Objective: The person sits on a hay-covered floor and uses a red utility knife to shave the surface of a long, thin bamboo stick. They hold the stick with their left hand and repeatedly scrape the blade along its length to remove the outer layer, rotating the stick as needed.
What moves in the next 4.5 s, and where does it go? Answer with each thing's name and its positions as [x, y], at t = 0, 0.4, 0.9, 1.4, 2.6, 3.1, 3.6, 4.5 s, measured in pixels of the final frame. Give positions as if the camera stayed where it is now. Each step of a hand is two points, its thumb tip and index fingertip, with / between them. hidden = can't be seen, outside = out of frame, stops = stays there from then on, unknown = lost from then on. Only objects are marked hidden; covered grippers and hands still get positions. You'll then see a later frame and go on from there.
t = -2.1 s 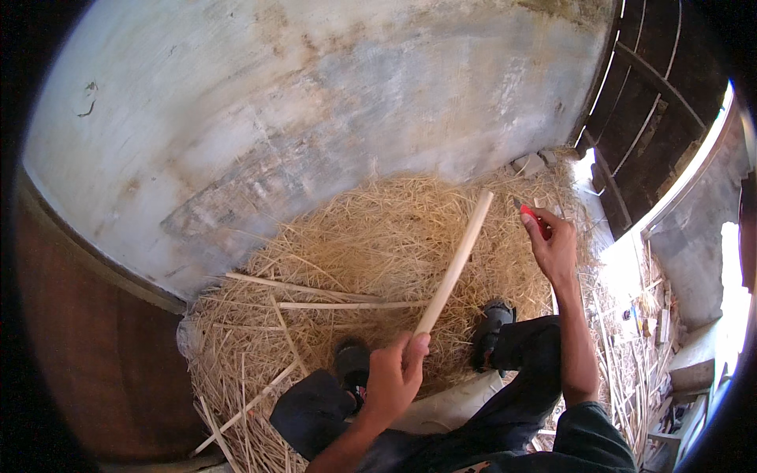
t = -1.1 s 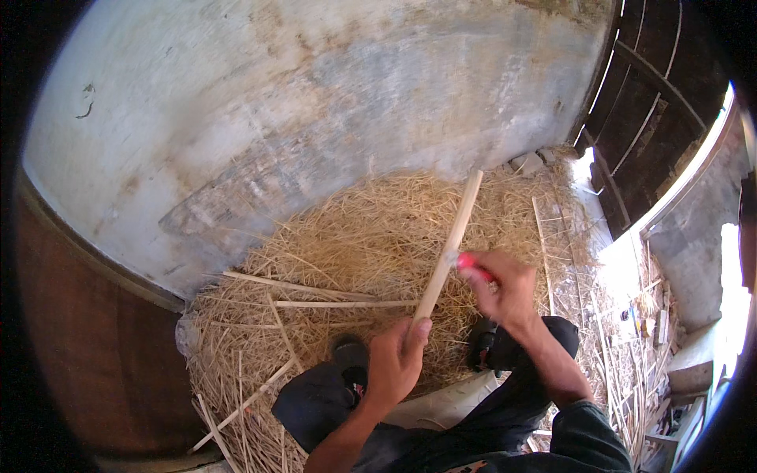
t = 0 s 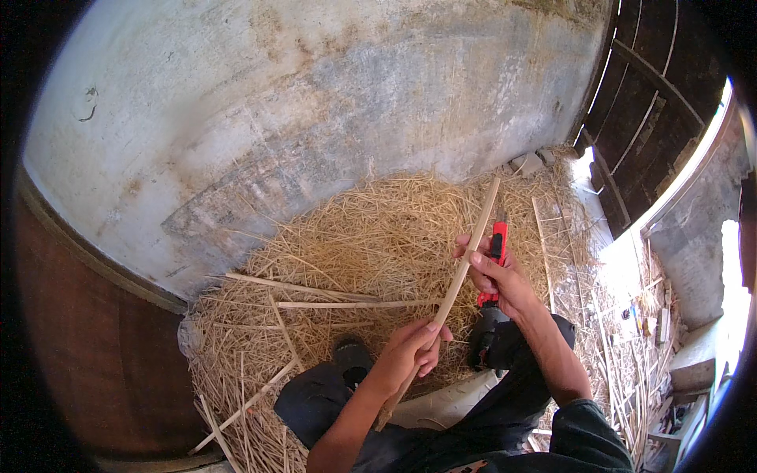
long thin bamboo stick: [451, 298] [462, 297] [493, 278] [488, 269] [480, 269] [462, 243] [461, 221] [475, 256]
red utility knife: [494, 259] [493, 267] [524, 252] [524, 253] [520, 249] [530, 239] [468, 290] [516, 238]
left hand: [433, 320]/[448, 336] [439, 318]/[462, 341] [448, 326]/[463, 334] [440, 319]/[441, 311] [440, 321]/[430, 306] [437, 317]/[431, 314] [433, 311]/[429, 311] [440, 325]/[430, 329]
right hand: [472, 255]/[459, 242] [489, 242]/[468, 249] [538, 222]/[521, 217] [539, 219]/[518, 203] [540, 220]/[517, 196] [523, 223]/[512, 207] [455, 301]/[459, 280] [508, 237]/[509, 226]

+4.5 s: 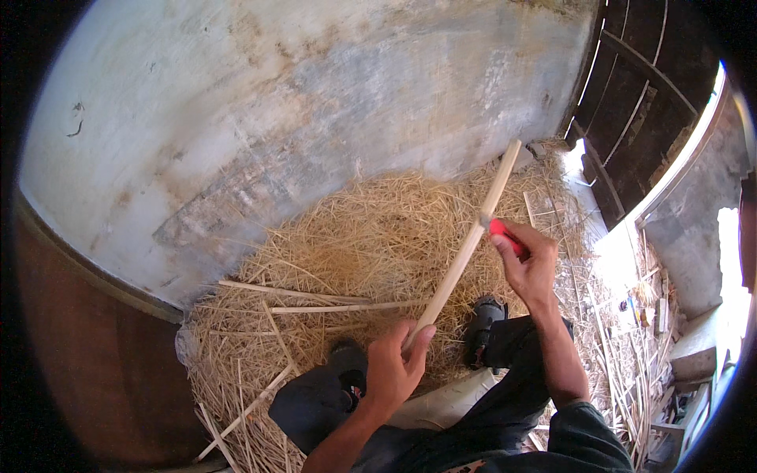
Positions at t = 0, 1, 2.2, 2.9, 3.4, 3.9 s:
long thin bamboo stick: [464, 257] [412, 269] [446, 240] [446, 248] [452, 272] [455, 286]
red utility knife: [506, 236] [477, 268] [457, 285] [467, 271] [508, 232] [528, 199]
left hand: [430, 329]/[421, 332] [395, 319]/[384, 322] [417, 321]/[408, 323] [418, 326]/[407, 330] [421, 340]/[410, 343] [418, 356]/[406, 359]
right hand: [497, 236]/[498, 225] [468, 276]/[473, 262] [443, 296]/[446, 281] [454, 279]/[459, 261] [497, 229]/[502, 220] [527, 195]/[530, 192]

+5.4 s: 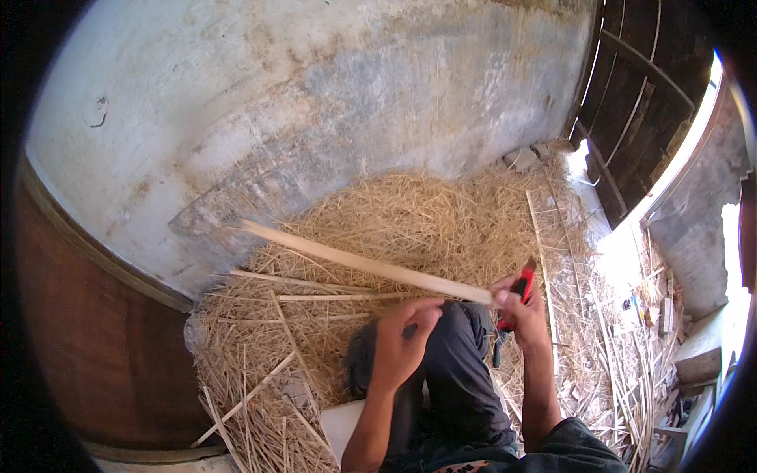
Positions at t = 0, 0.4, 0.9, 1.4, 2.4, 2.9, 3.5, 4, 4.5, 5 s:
long thin bamboo stick: [367, 265] [420, 306] [451, 232] [460, 224] [468, 252] [458, 257] [461, 284] [461, 257] [460, 255] [465, 295]
red utility knife: [518, 294] [559, 264] [536, 267] [467, 323] [495, 276] [485, 281] [495, 270] [471, 309] [467, 313] [512, 249]
left hand: [437, 314]/[430, 304] [366, 330]/[343, 303] [406, 332]/[402, 328] [436, 330]/[437, 326] [437, 340]/[437, 340] [426, 354]/[427, 356] [426, 359]/[428, 359] [436, 332]/[441, 341] [433, 332]/[433, 352] [434, 360]/[434, 375]
right hand: [495, 296]/[492, 288] [549, 263]/[538, 264] [530, 268]/[524, 258] [451, 333]/[453, 306] [479, 284]/[484, 264] [475, 280]/[479, 261] [465, 277]/[462, 267] [455, 317]/[459, 295] [455, 320]/[457, 301] [488, 261]/[494, 249]

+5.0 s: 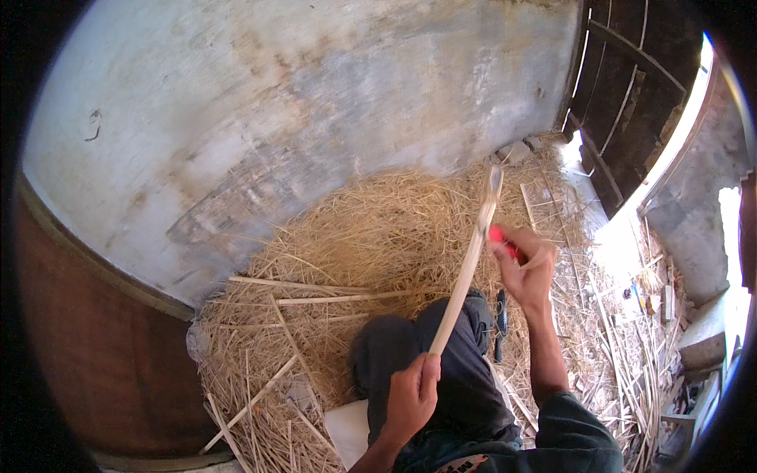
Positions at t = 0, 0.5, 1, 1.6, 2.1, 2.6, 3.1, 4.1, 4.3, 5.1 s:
long thin bamboo stick: [460, 290] [445, 300] [427, 290] [437, 295] [430, 307] [427, 316] [406, 290] [431, 297] [433, 294] [436, 258]
red utility knife: [505, 242] [498, 246] [499, 271] [495, 241] [496, 263] [511, 270] [528, 246] [506, 228] [509, 229] [453, 307]
left hand: [432, 356]/[433, 371] [416, 367]/[423, 387] [408, 356]/[410, 366] [409, 354]/[405, 355] [386, 359]/[385, 359] [376, 363]/[376, 364] [379, 345]/[382, 350] [397, 355]/[397, 361] [400, 355]/[400, 365] [416, 337]/[425, 344]
right hand: [481, 255]/[487, 243] [479, 251]/[483, 239] [476, 288]/[476, 279] [484, 248]/[486, 226] [495, 271]/[483, 261] [497, 287]/[490, 283] [500, 242]/[507, 213] [491, 234]/[495, 226] [491, 230]/[498, 212] [446, 319]/[449, 300]

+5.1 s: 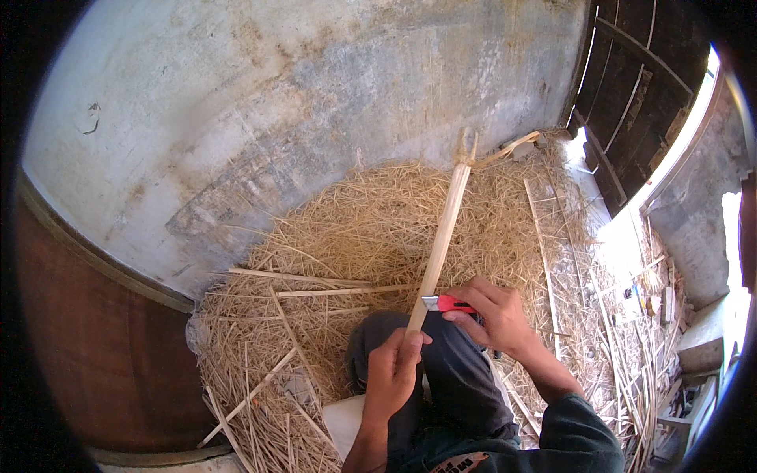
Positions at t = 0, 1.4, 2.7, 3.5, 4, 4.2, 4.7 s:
long thin bamboo stick: [438, 254] [450, 290] [443, 289] [449, 290] [458, 297] [457, 297] [452, 287]
red utility knife: [454, 305] [499, 230] [489, 254] [518, 250] [540, 214] [535, 214] [502, 269]
left hand: [416, 335]/[425, 341] [428, 357]/[428, 369] [416, 350]/[427, 362] [422, 352]/[426, 358] [424, 360]/[426, 367] [426, 360]/[430, 371] [428, 346]/[442, 360]
right hand: [447, 317]/[451, 297] [489, 232]/[493, 218] [478, 257]/[473, 253] [494, 240]/[506, 222] [512, 213]/[516, 211] [509, 213]/[514, 206] [482, 269]/[477, 253]

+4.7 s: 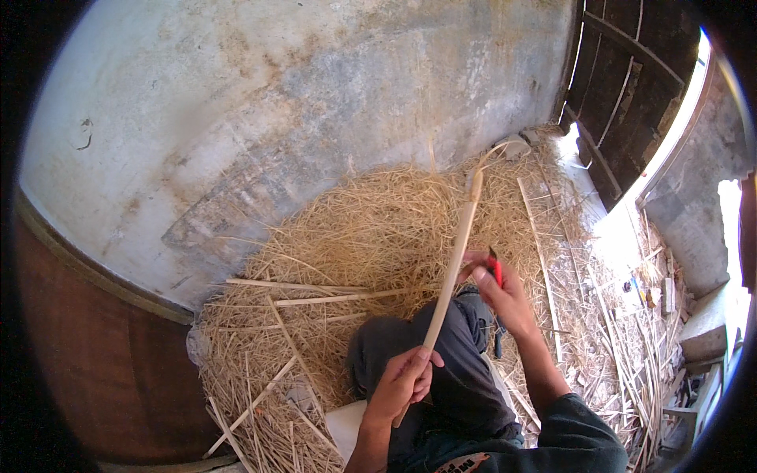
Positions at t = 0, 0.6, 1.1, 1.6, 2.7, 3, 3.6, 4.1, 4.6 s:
long thin bamboo stick: [447, 291] [450, 258] [448, 239] [450, 241] [455, 298] [455, 298] [462, 299] [462, 302] [459, 288]
red utility knife: [496, 271] [482, 257] [450, 324] [455, 314] [509, 223] [512, 235] [532, 216] [525, 222] [504, 267]
left hand: [424, 350]/[439, 364] [428, 352]/[423, 359] [434, 335]/[430, 338] [431, 332]/[422, 350] [424, 371]/[422, 389] [422, 371]/[422, 390] [428, 369]/[422, 386] [428, 371]/[422, 388] [430, 363]/[434, 379]
right hand: [475, 271]/[470, 256] [469, 270]/[470, 249] [444, 334]/[442, 312] [447, 325]/[446, 306] [502, 218]/[496, 219] [512, 216]/[494, 234] [500, 214]/[511, 201] [508, 207]/[516, 190] [496, 258]/[482, 242]

